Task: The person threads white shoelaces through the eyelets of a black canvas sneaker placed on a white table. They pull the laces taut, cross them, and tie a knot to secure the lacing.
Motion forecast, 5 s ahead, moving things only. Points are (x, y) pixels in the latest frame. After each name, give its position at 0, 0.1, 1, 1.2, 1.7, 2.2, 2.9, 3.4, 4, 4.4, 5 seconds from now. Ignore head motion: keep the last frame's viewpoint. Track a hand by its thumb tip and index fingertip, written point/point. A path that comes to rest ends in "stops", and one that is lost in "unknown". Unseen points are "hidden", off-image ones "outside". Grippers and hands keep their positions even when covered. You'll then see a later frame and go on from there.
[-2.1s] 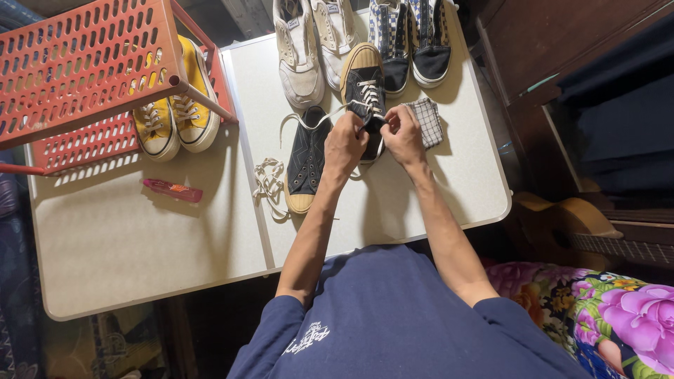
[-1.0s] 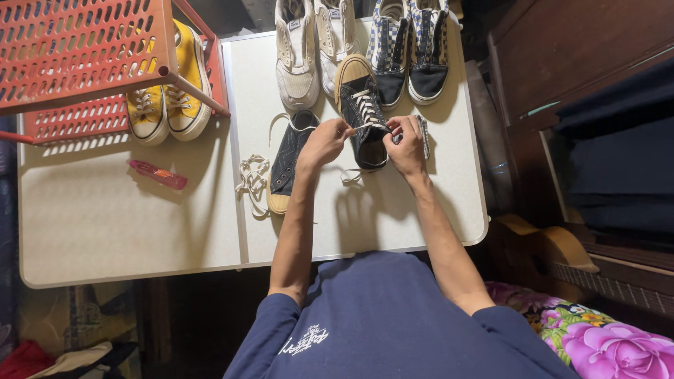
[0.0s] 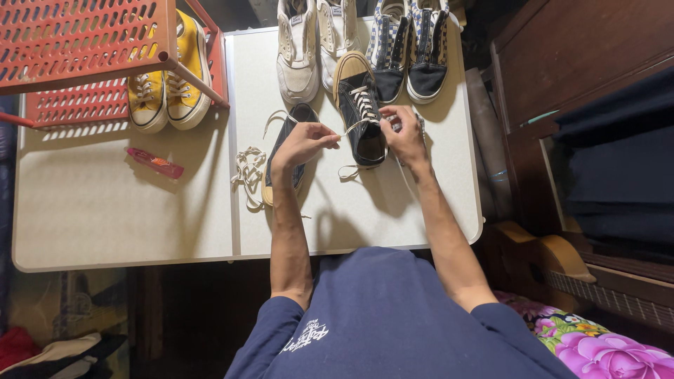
left hand: (338, 136)/(336, 139) (338, 137)/(336, 139) (330, 132)/(327, 138) (331, 125)/(325, 125) (357, 116)/(354, 114) (357, 114)/(355, 113) (363, 124)/(356, 114) (349, 112)/(347, 110) (357, 101)/(353, 102) (351, 98)/(347, 98) (357, 104)/(351, 106)
right hand: (381, 120)/(381, 112) (377, 117)/(378, 112) (381, 122)/(384, 121) (379, 111)/(381, 109) (371, 122)/(375, 118) (382, 116)/(383, 116) (378, 136)/(386, 117) (373, 119)/(378, 110) (367, 98)/(370, 95) (371, 92)/(374, 91) (371, 98)/(375, 97)

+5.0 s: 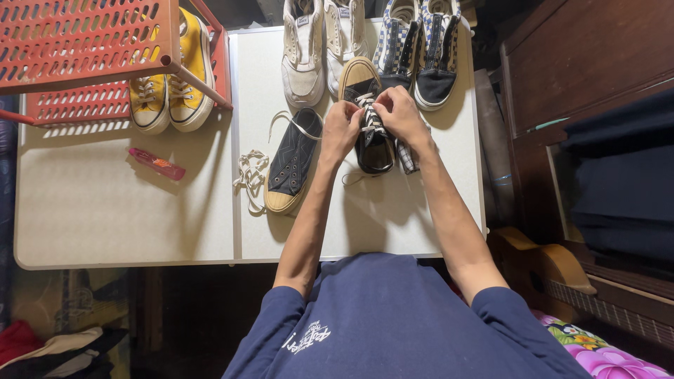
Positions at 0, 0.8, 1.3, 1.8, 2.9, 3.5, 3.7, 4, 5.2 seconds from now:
left hand: (361, 110)/(356, 112) (360, 113)/(353, 111) (366, 124)/(360, 124) (362, 120)/(352, 117) (362, 124)/(355, 121) (368, 140)/(357, 125) (367, 138)/(355, 126) (365, 129)/(361, 121) (350, 131)/(350, 127)
right hand: (376, 104)/(380, 102) (380, 105)/(384, 102) (376, 120)/(379, 118) (380, 116)/(384, 113) (380, 133)/(389, 125) (389, 144)/(397, 142) (401, 143)/(407, 138) (382, 145)/(393, 129) (390, 137)/(395, 128)

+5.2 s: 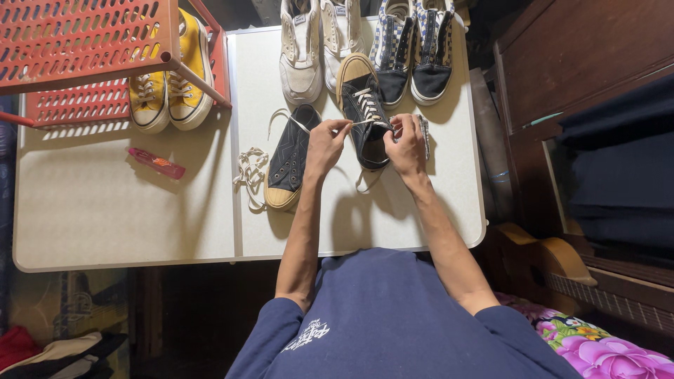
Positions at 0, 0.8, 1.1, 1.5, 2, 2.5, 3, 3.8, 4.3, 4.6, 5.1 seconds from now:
white shoelace: (370, 117) (370, 116) (366, 116) (361, 114) (362, 113) (348, 102) (348, 112) (353, 105) (357, 108) stops
left hand: (350, 125)/(350, 121) (342, 140)/(344, 137) (347, 134)/(348, 136) (339, 131)/(341, 134) (333, 140)/(337, 143) (317, 113)/(327, 106) (316, 75)/(329, 61) (324, 86)/(320, 46) (319, 87)/(315, 59) (327, 95)/(327, 73) (331, 91)/(329, 69)
right hand: (389, 132)/(394, 122) (396, 143)/(401, 130) (370, 130)/(373, 116) (364, 123)/(362, 114) (369, 118)/(368, 110) (358, 106)/(359, 95) (343, 158)/(336, 152) (363, 119)/(361, 115) (360, 130)/(361, 128) (363, 143)/(370, 129) (364, 140)/(368, 126)

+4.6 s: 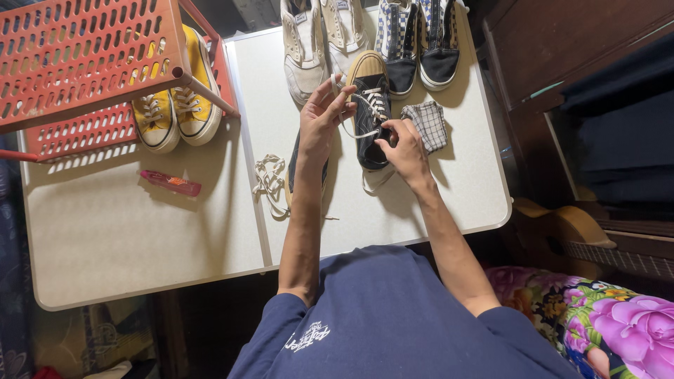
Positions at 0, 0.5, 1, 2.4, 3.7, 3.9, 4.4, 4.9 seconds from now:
black canvas sneaker with tan toe cap: (372, 109) (371, 109) (372, 111) (389, 119) (392, 125) (394, 126) (391, 124) (388, 124)
white shoelace: (371, 108) (372, 110) (374, 117) (386, 121) (392, 120) (397, 125) (394, 122) (390, 122)
left hand: (340, 98)/(337, 76) (345, 94)/(339, 71) (316, 87)/(325, 84) (348, 130)/(341, 129) (393, 134)/(390, 125) (390, 134)/(387, 128) (389, 133)/(386, 126) (394, 137)/(390, 127)
right hand: (378, 142)/(384, 127) (378, 138)/(381, 124) (415, 136)/(417, 135) (417, 150)/(421, 149) (404, 145)/(407, 142) (438, 128)/(441, 132) (415, 155)/(411, 143) (401, 153)/(399, 141)

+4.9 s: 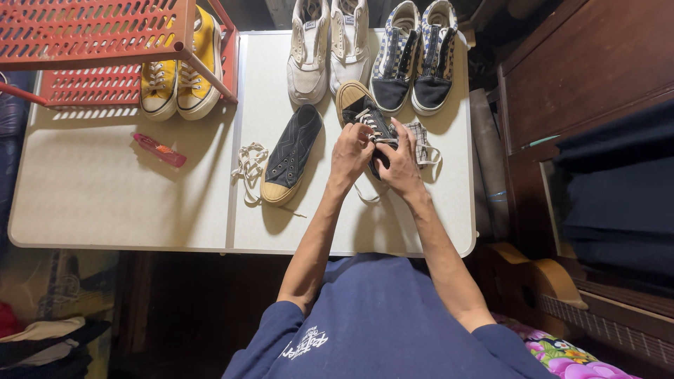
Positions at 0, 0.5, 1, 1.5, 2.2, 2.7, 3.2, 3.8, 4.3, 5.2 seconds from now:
black canvas sneaker with tan toe cap: (368, 128) (367, 131) (360, 104) (357, 92) (357, 94) (361, 90) (360, 90) (362, 92) (364, 92) (372, 103)
white shoelace: (371, 127) (369, 127) (363, 101) (364, 98) (367, 98) (369, 97) (369, 97) (370, 106) stops
left hand: (372, 142)/(369, 132) (371, 144)/(369, 137) (362, 118)/(358, 109) (354, 116)/(352, 106) (356, 105)/(355, 95) (350, 105)/(350, 95) (367, 130)/(353, 89) (360, 120)/(359, 105) (371, 119)/(373, 110) (359, 119)/(362, 115)
right hand: (377, 160)/(377, 148) (385, 149)/(380, 138) (372, 128)/(370, 113) (372, 124)/(371, 112) (368, 129)/(373, 113) (361, 132)/(372, 122) (377, 121)/(382, 113) (367, 162)/(372, 159) (379, 164)/(370, 162) (393, 126)/(395, 128)

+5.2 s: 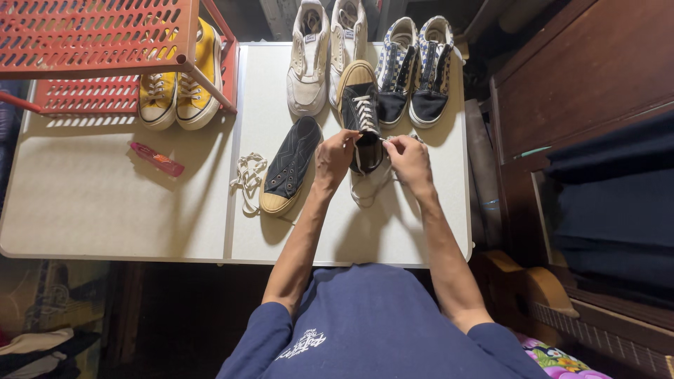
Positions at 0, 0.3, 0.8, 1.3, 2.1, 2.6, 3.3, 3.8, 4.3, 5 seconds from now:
white shoelace: (366, 125) (374, 136) (380, 142) (386, 129) (363, 112) (371, 121) (373, 113) (373, 131) (375, 126) (378, 128)
left hand: (353, 135)/(356, 131) (373, 142)/(375, 137) (382, 139)/(387, 127) (378, 141)/(386, 118) (364, 122)/(341, 83) (376, 130)/(375, 119) (345, 105)/(349, 100) (312, 116)/(283, 99) (367, 133)/(369, 129) (361, 134)/(364, 129)
right hand: (387, 141)/(389, 143) (403, 130)/(397, 116) (380, 145)/(372, 126) (392, 120)/(383, 111) (376, 125)/(380, 94) (373, 131)/(375, 116) (431, 104)/(415, 104) (466, 133)/(488, 138) (389, 138)/(388, 129) (406, 131)/(406, 130)

